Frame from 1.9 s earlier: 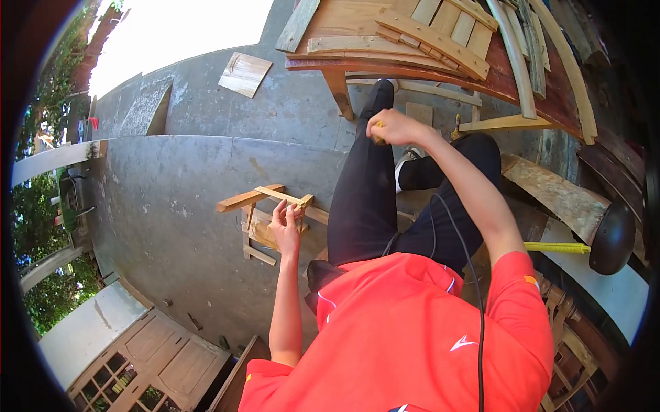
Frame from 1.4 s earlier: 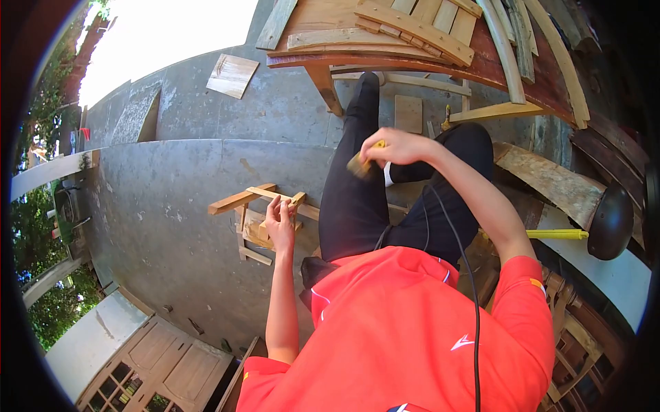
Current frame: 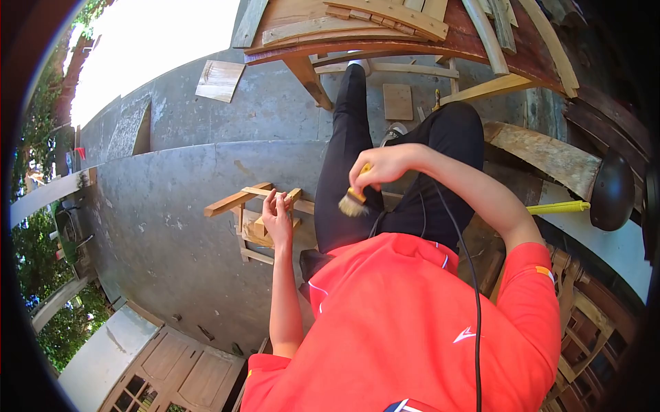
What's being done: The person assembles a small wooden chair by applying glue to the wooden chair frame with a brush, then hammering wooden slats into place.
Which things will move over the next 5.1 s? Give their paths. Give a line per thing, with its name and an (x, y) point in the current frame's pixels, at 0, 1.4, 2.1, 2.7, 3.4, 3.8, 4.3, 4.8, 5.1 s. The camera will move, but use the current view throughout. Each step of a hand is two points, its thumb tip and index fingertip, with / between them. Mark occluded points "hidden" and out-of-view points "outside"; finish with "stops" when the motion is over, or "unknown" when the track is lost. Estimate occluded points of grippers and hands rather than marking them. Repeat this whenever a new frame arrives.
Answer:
yellow-handled paintbrush: (357, 193) (501, 119) (483, 161) (463, 169) (492, 194) (454, 177) (440, 159) (484, 116) (460, 116)
left hand: (278, 196)/(275, 189) (280, 193)/(277, 186) (284, 190)/(281, 183) (288, 187)/(285, 180) stops
right hand: (360, 184)/(362, 193) (496, 117)/(496, 125) (505, 167)/(505, 169) (457, 189)/(462, 190) (499, 199)/(496, 202) (459, 189)/(459, 191) (444, 169)/(444, 173) (487, 111)/(487, 118) (471, 112)/(470, 123)

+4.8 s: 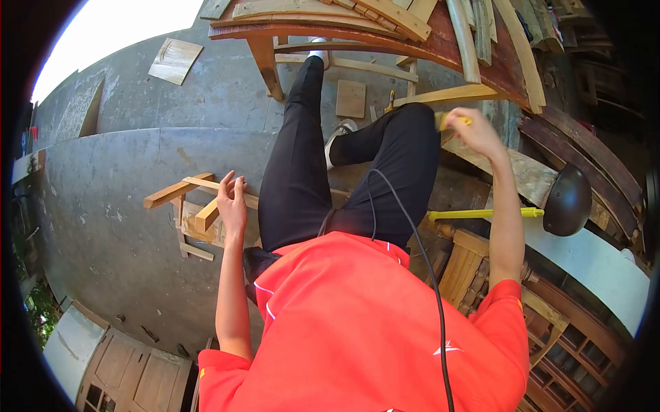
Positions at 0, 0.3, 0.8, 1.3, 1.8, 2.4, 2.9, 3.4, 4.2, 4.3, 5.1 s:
yellow-handled paintbrush: (448, 121) (425, 117) (370, 131) (346, 146) (338, 121) (361, 146) (422, 113) (435, 141) (409, 142) (414, 146) (425, 148)
left hand: (237, 178)/(234, 170) (238, 178)/(234, 170) (236, 179)/(232, 172) (220, 199)/(215, 192) (225, 189)/(220, 183) (223, 213)/(227, 218) (212, 204)/(217, 208) (223, 195)/(222, 199) (223, 191)/(230, 203) (223, 205)/(231, 215) (219, 179)/(213, 200)
right hand: (452, 116)/(450, 123) (438, 115)/(435, 126) (368, 124)/(369, 125) (339, 138)/(342, 133) (339, 115)/(338, 116) (352, 130)/(356, 133) (439, 102)/(438, 107) (446, 130)/(440, 136) (417, 137)/(413, 135) (423, 140)/(419, 138) (431, 145)/(429, 143)

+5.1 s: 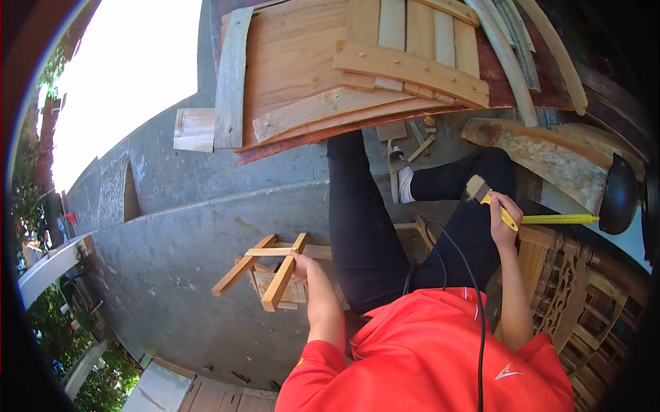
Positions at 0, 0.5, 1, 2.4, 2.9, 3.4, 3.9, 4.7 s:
yellow-handled paintbrush: (491, 200) (496, 202) (495, 205) (478, 214) (461, 219) (464, 218) (470, 212) (553, 130)
small wooden chair frame: (268, 268) (255, 272) (234, 296) (371, 385) (336, 366) (347, 362) (347, 348) (380, 374)
left hand: (291, 250)/(290, 268) (256, 277)/(260, 286) (223, 330)/(228, 321) outside (293, 408)/(285, 381) (312, 411)/(293, 381) (312, 394)/(294, 372) (372, 404)/(347, 397)
right hand: (496, 196)/(493, 193) (499, 198)/(495, 195) (495, 198)/(492, 196) (481, 208)/(476, 203) (464, 210)/(458, 206) (469, 208)/(464, 204) (475, 204)/(470, 201) (529, 219)/(532, 116)

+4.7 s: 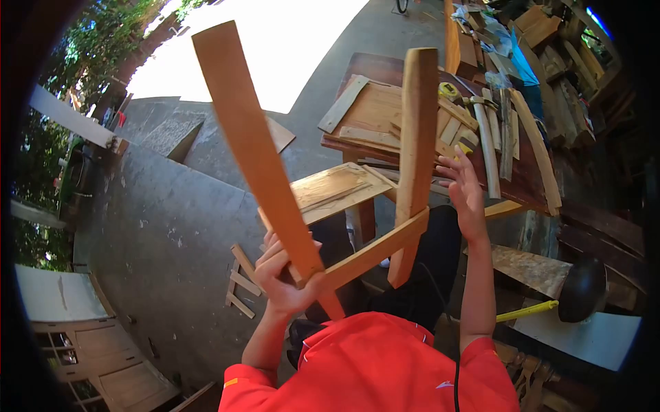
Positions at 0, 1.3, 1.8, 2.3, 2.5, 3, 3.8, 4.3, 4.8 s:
yellow-handled paintbrush: (465, 145) hidden (483, 147) (463, 238) (454, 246) (430, 277) (485, 139) (473, 102) (482, 106)
small wooden chair frame: (349, 229) (405, 242) (382, 234) (383, 230) (387, 225) (389, 224) (379, 213) stops
left hand: (324, 271)/(311, 254) (355, 297)/(345, 258) (302, 248)/(315, 228) (304, 228)/(319, 220) (301, 228)/(316, 220) (301, 226)/(315, 221) (298, 227)/(315, 224) (299, 224)/(311, 218) (304, 226)/(318, 223)
right hand: (450, 181)/(462, 148) (474, 166)/(481, 147) (483, 155)/(486, 140) (463, 262)/(467, 252) (443, 273)/(455, 264) (433, 290)/(439, 281) (469, 176)/(481, 149) (476, 130)/(479, 102) (466, 130)/(481, 104)

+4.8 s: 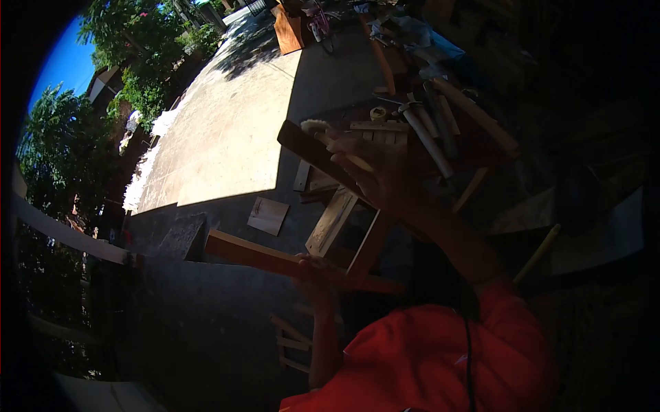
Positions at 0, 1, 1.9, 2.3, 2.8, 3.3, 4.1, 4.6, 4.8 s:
yellow-handled paintbrush: (337, 145) (431, 245) (419, 206) (410, 231) (378, 240) (390, 262) (330, 281) (410, 278) (397, 290)
small wooden chair frame: (349, 234) (349, 234) (348, 233) (348, 234) (347, 236) (349, 236) (349, 226) (366, 241) (368, 239)
left hand: (298, 260)/(311, 257) (297, 258)/(306, 255) (300, 261)/(308, 257) (299, 259)/(308, 256) (300, 260)/(310, 257) (300, 258)/(312, 257) (327, 276)/(337, 253) (328, 267)/(357, 252) (324, 266)/(352, 251)
right hand: (336, 163)/(333, 146) (438, 258)/(434, 253) (430, 232)/(426, 225) (424, 250)/(420, 245) (403, 260)/(397, 259) (406, 274)/(399, 276) (363, 303)/(349, 301) (431, 290)/(412, 292) (416, 309)/(410, 307)

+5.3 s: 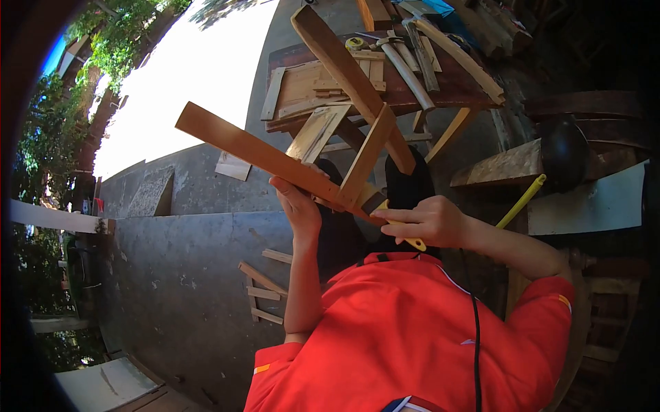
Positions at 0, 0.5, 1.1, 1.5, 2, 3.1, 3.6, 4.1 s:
yellow-handled paintbrush: (386, 213) (398, 215) (469, 150) (399, 89) (278, 145) (334, 142) (349, 137) (353, 143)
small wooden chair frame: (338, 150) (338, 148) (332, 154) (307, 178) (309, 195) (317, 184) stops
left hand: (267, 183)/(304, 164) (289, 191)/(302, 171) (289, 193)/(269, 191) (268, 220)/(254, 212) (291, 239)/(277, 237) (291, 225)/(278, 222) (293, 218)/(285, 211) (294, 218)/(285, 213)
right hand: (402, 239)/(398, 235) (400, 229)/(393, 220) (490, 153)/(476, 147) (422, 78)/(407, 83) (276, 137)/(273, 142) (331, 138)/(336, 145) (347, 129)/(349, 137) (355, 133)/(359, 138)

